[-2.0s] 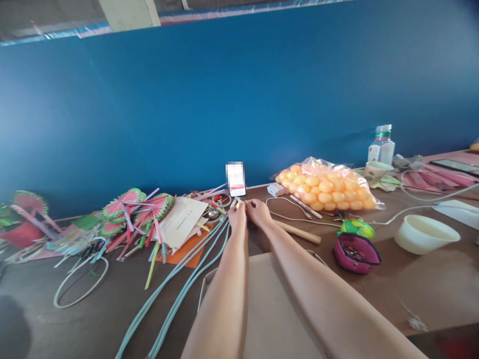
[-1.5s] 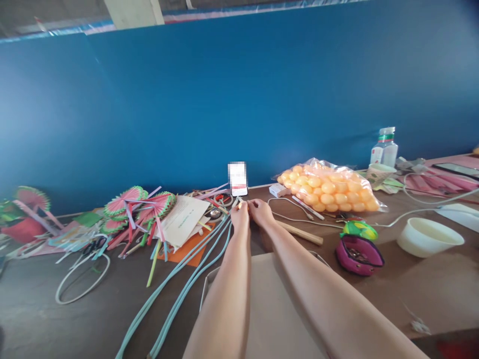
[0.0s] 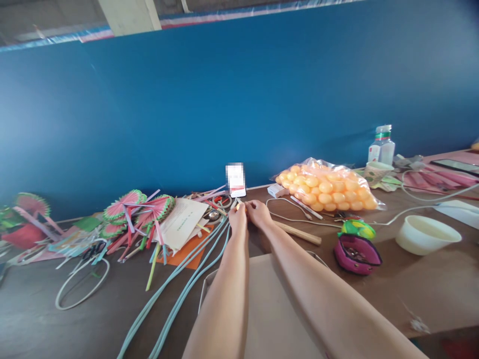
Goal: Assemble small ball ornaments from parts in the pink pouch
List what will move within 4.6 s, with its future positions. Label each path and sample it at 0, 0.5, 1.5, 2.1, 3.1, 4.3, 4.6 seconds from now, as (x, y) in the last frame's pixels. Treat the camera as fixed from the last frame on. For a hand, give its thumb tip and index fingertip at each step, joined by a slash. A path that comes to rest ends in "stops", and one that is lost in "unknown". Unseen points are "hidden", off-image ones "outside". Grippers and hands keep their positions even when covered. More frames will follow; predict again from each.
right hand: (246, 202)/(244, 206) (246, 202)/(245, 206) (245, 201)/(245, 203) (247, 200)/(246, 203) (358, 246)/(364, 256) (356, 243)/(356, 246) (367, 253)/(368, 252)

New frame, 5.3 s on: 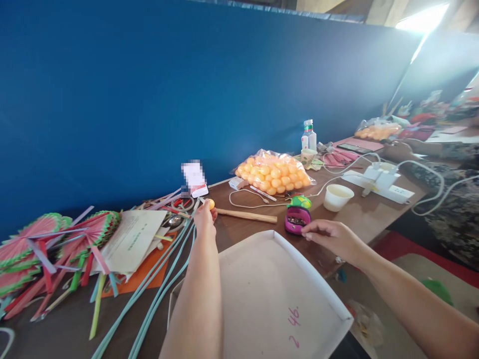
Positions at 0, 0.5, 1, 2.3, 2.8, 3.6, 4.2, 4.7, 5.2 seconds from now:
small orange ball: (210, 204) (210, 204) (209, 203) (200, 203) stops
pink pouch: (297, 220) (277, 204) stops
left hand: (208, 199)/(209, 201) (209, 198)/(209, 201) (206, 200)/(207, 200) (198, 201)/(200, 200) (197, 200)/(198, 197) (197, 198)/(198, 197) stops
right hand: (304, 234)/(301, 233) (281, 215)/(280, 215) (198, 182)/(201, 181) (201, 200)/(203, 201) stops

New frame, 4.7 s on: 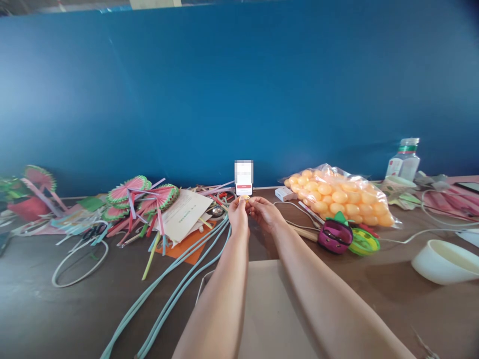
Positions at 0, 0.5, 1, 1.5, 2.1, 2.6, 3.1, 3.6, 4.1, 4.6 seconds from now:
right hand: (248, 200)/(251, 201) (249, 200)/(251, 201) (249, 200)/(251, 201) (248, 200)/(252, 202) (247, 200)/(252, 203) (250, 196)/(254, 201) (249, 197)/(248, 200) (244, 199)/(249, 201) (255, 190)/(252, 198) (254, 192)/(251, 199)

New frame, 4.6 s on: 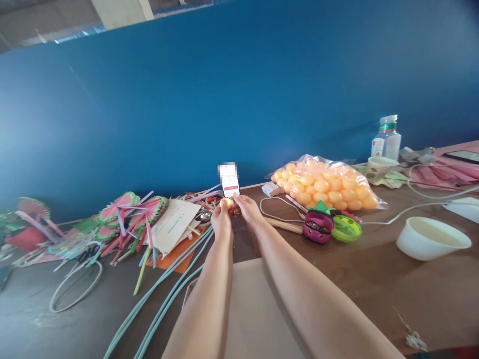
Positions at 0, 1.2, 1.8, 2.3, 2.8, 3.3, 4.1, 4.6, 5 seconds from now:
small orange ball: (228, 203) (219, 210) (216, 211) (215, 211) (215, 211) (214, 211) (214, 212) (211, 211) (217, 207)
wooden-handled hammer: (275, 222) (254, 217) (255, 216) (255, 216) (255, 215) (255, 216) (255, 216) (266, 222) (266, 228)
left hand: (223, 199)/(228, 201) (215, 208)/(215, 208) (211, 207)/(214, 208) (211, 207)/(211, 210) (210, 207)/(211, 210) (210, 207)/(213, 209) (209, 208)/(212, 210) (208, 208)/(210, 210) (212, 206)/(215, 205)
right hand: (234, 194)/(233, 201) (232, 206)/(229, 197) (232, 207)/(228, 199) (231, 206)/(227, 198) (231, 207)/(227, 198) (231, 206)/(226, 199) (231, 207)/(227, 199) (241, 212)/(238, 208) (241, 214)/(241, 211)

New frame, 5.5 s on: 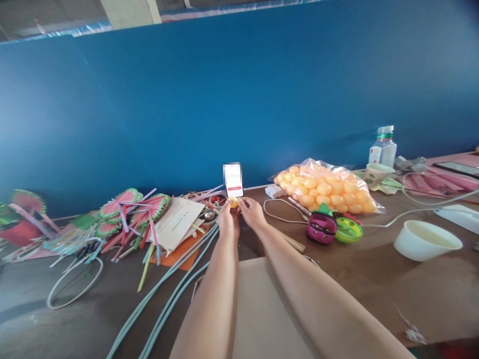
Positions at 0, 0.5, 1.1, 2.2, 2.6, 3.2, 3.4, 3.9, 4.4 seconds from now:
left hand: (229, 201)/(231, 198) (232, 198)/(233, 198) (235, 198)/(236, 198) (239, 202)/(239, 204) (239, 203)/(240, 205) (240, 202)/(240, 204) (240, 201)/(240, 204) (235, 201)/(236, 202) (231, 201)/(233, 201)
right hand: (238, 199)/(234, 201) (236, 201)/(234, 202) (238, 199)/(235, 204) (306, 208)/(305, 212) (327, 227)/(323, 230) (325, 220)/(321, 222) (305, 198)/(303, 199) (237, 201)/(239, 200) (241, 200)/(245, 200)

